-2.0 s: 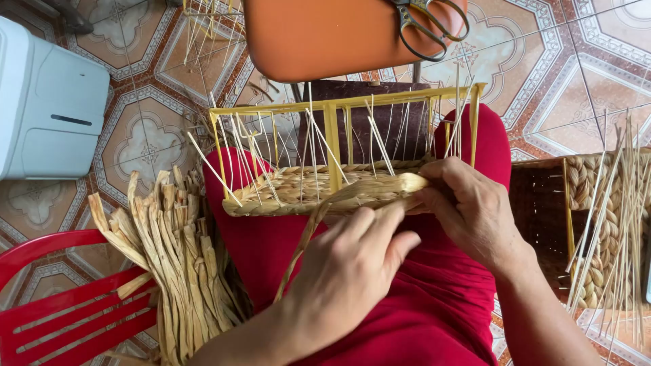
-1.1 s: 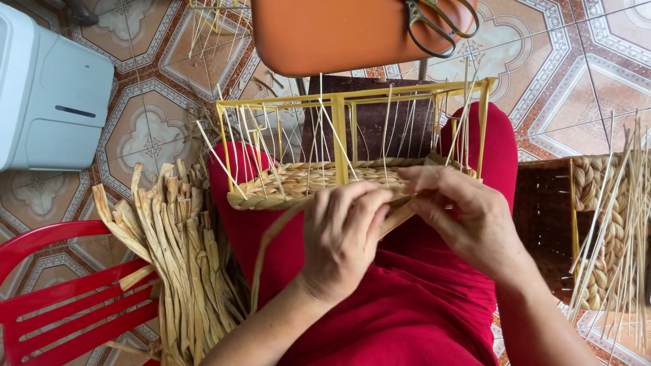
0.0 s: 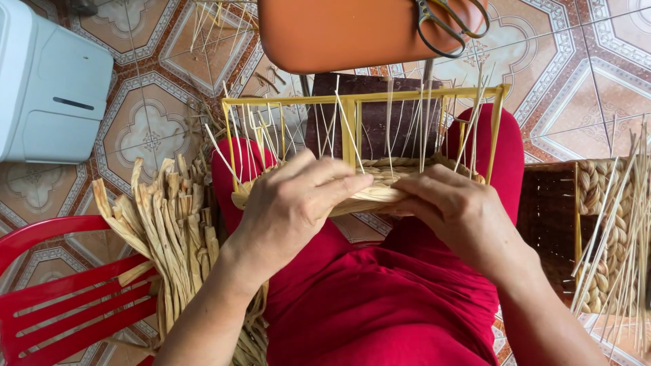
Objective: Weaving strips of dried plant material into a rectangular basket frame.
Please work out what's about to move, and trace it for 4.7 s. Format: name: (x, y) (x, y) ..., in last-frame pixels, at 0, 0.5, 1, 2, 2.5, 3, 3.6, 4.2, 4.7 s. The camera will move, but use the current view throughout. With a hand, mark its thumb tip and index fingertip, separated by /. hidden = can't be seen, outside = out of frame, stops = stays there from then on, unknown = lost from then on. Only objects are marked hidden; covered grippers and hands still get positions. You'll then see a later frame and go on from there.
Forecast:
yellow wire basket frame with woven base: (361, 153) (360, 155) (363, 153) (366, 154) (367, 155) (369, 152) (369, 152) (372, 153) (379, 153)
dried plant weaving strip: (378, 191) (385, 148) (359, 243) (250, 243) (335, 264) (300, 235) (231, 256) (214, 279) (220, 276)
dried plant weaving strip: hidden hidden (295, 277) (268, 242) (253, 223) hidden hidden (300, 135) (341, 99)
left hand: (349, 190)/(366, 182) (404, 174)/(411, 171) (383, 238)/(388, 204) (360, 220)/(370, 192) (355, 197)/(370, 190) (367, 236)/(356, 179) (345, 219)/(347, 189) (366, 263)/(353, 242) (360, 173)/(360, 141)
right hand: (402, 208)/(402, 183) (428, 185)/(423, 175) (407, 183)/(402, 172) (423, 192)/(422, 182) (390, 192)/(393, 177) (388, 186)/(389, 171) (385, 179)/(389, 166) (373, 183)/(378, 169) (380, 170)/(386, 165)

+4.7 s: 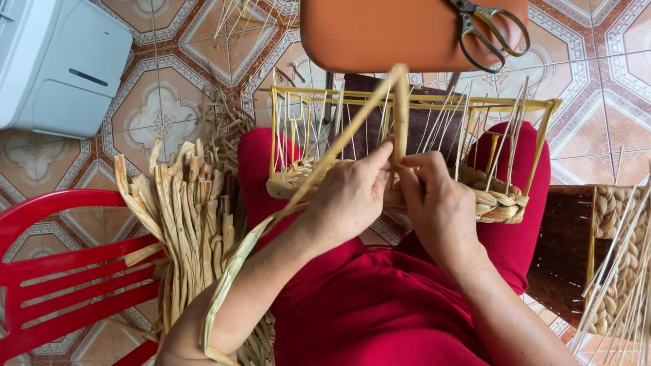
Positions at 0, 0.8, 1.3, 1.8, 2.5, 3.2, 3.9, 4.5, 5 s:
dried plant weaving strip: (239, 259) (337, 217) (337, 217) (337, 217) (337, 217) (368, 197) (329, 249) (299, 256) (236, 204)
dried plant weaving strip: (376, 97) (359, 158) (356, 155) (320, 178) (239, 216) (368, 183) (409, 263) (360, 244) (363, 234)
left hand: (386, 171)/(389, 140) (339, 162)/(350, 158) (309, 182)/(321, 180) (262, 195)/(279, 194) (236, 245)/(246, 254) (336, 205)/(343, 182) (392, 196)/(381, 184) (337, 207)/(311, 172) (359, 256)/(301, 171)
right hand: (406, 171)/(413, 167) (484, 188)/(477, 181) (490, 165)/(481, 161) (496, 167)/(482, 165) (421, 224)/(427, 175) (404, 209)/(404, 169) (403, 181)/(404, 169) (379, 184)/(373, 174) (383, 176)/(391, 166)

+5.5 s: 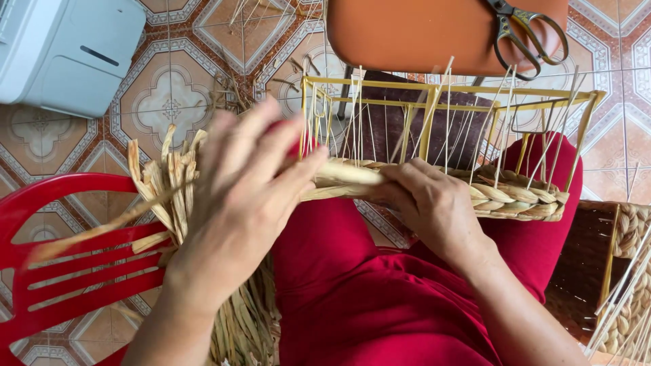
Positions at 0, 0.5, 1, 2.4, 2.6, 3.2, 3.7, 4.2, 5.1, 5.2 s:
dried plant weaving strip: (325, 192) (305, 163) (258, 243) (304, 279) (271, 270) (311, 185) (271, 96) (233, 185) (263, 85) (300, 85)
dried plant weaving strip: (341, 173) (275, 219) hidden (313, 327) (317, 314) (273, 224) (279, 277) (284, 325) (201, 147) (223, 152)
left hand: (315, 177)/(330, 159) (400, 160)/(391, 166) (357, 208)/(371, 179) (364, 207)/(366, 178) (337, 209)/(350, 175) (287, 189)/(291, 182) (361, 174)/(365, 171) (348, 219)/(339, 166) (324, 178)/(306, 164) (322, 170)/(317, 161)
right hand: (380, 195)/(383, 179) (413, 179)/(410, 170) (385, 190)/(386, 169) (372, 172)/(373, 172) (371, 180)/(364, 168) (352, 194)/(353, 171) (368, 168)/(371, 161) (354, 179)/(345, 167) (337, 166)/(341, 156) (342, 162)/(347, 155)

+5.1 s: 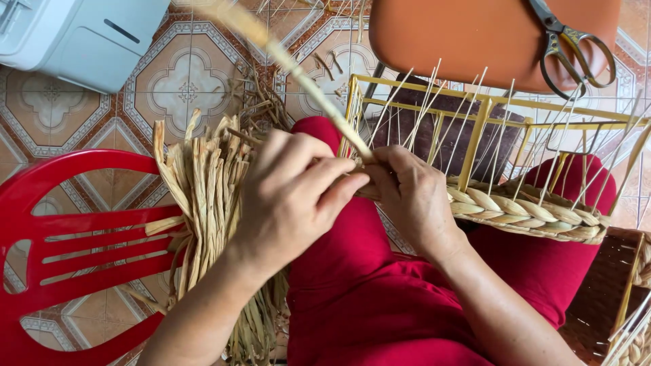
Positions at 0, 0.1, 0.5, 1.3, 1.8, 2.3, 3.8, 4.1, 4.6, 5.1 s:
yellow wire basket frame with woven base: (488, 163) (488, 163) (489, 165) (492, 168) (489, 171) (486, 169) (484, 163) (522, 145) (461, 174) (445, 169)
dried plant weaving strip: (305, 81) (343, 85) (365, 127) (327, 171) (285, 238) (266, 241) (270, 196) (323, 155) (491, 310) (488, 302)
dried plant weaving strip: (244, 137) (256, 144) (272, 159) (312, 105) (336, 73) (359, 107) (310, 177) (330, 123) (480, 108) (425, 183)
left hand: (363, 180)/(347, 165) (353, 172)/(349, 162) (371, 183)/(371, 169) (323, 171)/(327, 159) (336, 162)/(339, 149) (308, 146)/(316, 150) (328, 150)/(333, 146) (292, 116)/(298, 114) (350, 179)/(371, 159) (345, 179)/(319, 126)
right hand: (369, 169)/(374, 160) (375, 166)/(381, 160) (384, 162)/(386, 155) (340, 184)/(348, 160) (363, 164)/(373, 140) (364, 161)/(353, 162) (331, 156)/(352, 150) (434, 154)/(450, 145) (568, 220)/(562, 191) (542, 248)/(557, 210)

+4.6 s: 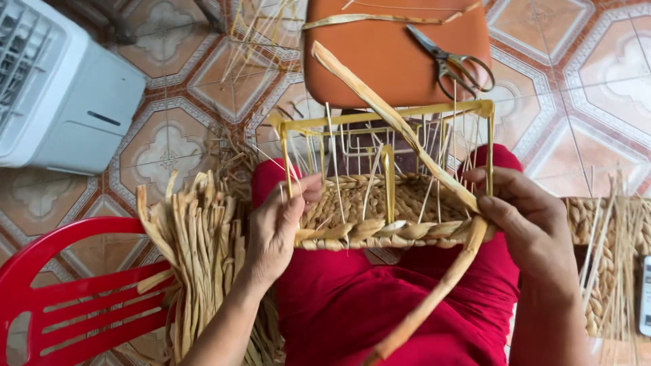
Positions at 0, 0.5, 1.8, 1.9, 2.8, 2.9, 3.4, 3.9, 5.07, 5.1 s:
yellow wire basket frame with woven base: (389, 178) (373, 176) (402, 170) (401, 169) (400, 173) (402, 171) (414, 169) (406, 167) (409, 173) (410, 173)
dried plant weaving strip: (442, 290) (427, 280) (435, 289) (435, 290) (498, 165) (514, 123) (435, 214) (433, 216) (373, 284) (370, 285)
dried plant weaving strip: (397, 122) (359, 191) (345, 192) (318, 212) (312, 206) (320, 203) (296, 229) (293, 217) (404, 222) (404, 224)
left hand: (294, 199)/(316, 179) (296, 200)/(265, 160) (417, 216)/(416, 205) (432, 234)/(425, 212) (457, 205)/(461, 203) (472, 217)/(468, 212) (395, 212)/(414, 191) (396, 220)/(412, 199) (389, 228)/(380, 210) (385, 228)/(374, 218)
right hand: (484, 200)/(476, 176) (463, 226)/(466, 193) (473, 227)/(472, 209) (478, 213)/(480, 208) (487, 220)/(476, 207) (490, 215)/(479, 201) (463, 222)/(465, 206) (519, 202)/(512, 187) (436, 226)/(436, 213) (436, 224)/(440, 212)

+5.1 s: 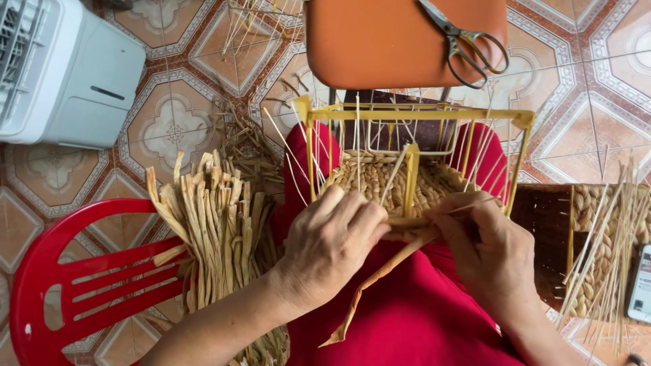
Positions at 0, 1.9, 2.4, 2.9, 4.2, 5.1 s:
dried plant weaving strip: (371, 280) (378, 273) (354, 305) (385, 276) (400, 155) (392, 230)
dried plant weaving strip: (405, 222) (363, 205) (326, 201) (322, 197) hidden hidden
long dried plant strip: hidden (39, 149) (429, 218) (438, 221) (417, 242) (371, 278)
left hand: (387, 224)/(376, 216) (68, 191)/(83, 159) (432, 230)/(436, 210) (435, 228)/(427, 219) (409, 247)/(404, 235) (360, 222)/(365, 204)
right hand: (437, 222)/(441, 211) (491, 215)/(482, 193) (463, 230)/(471, 222) (465, 256)/(471, 242) (434, 213)/(449, 196) (429, 214)/(435, 206)

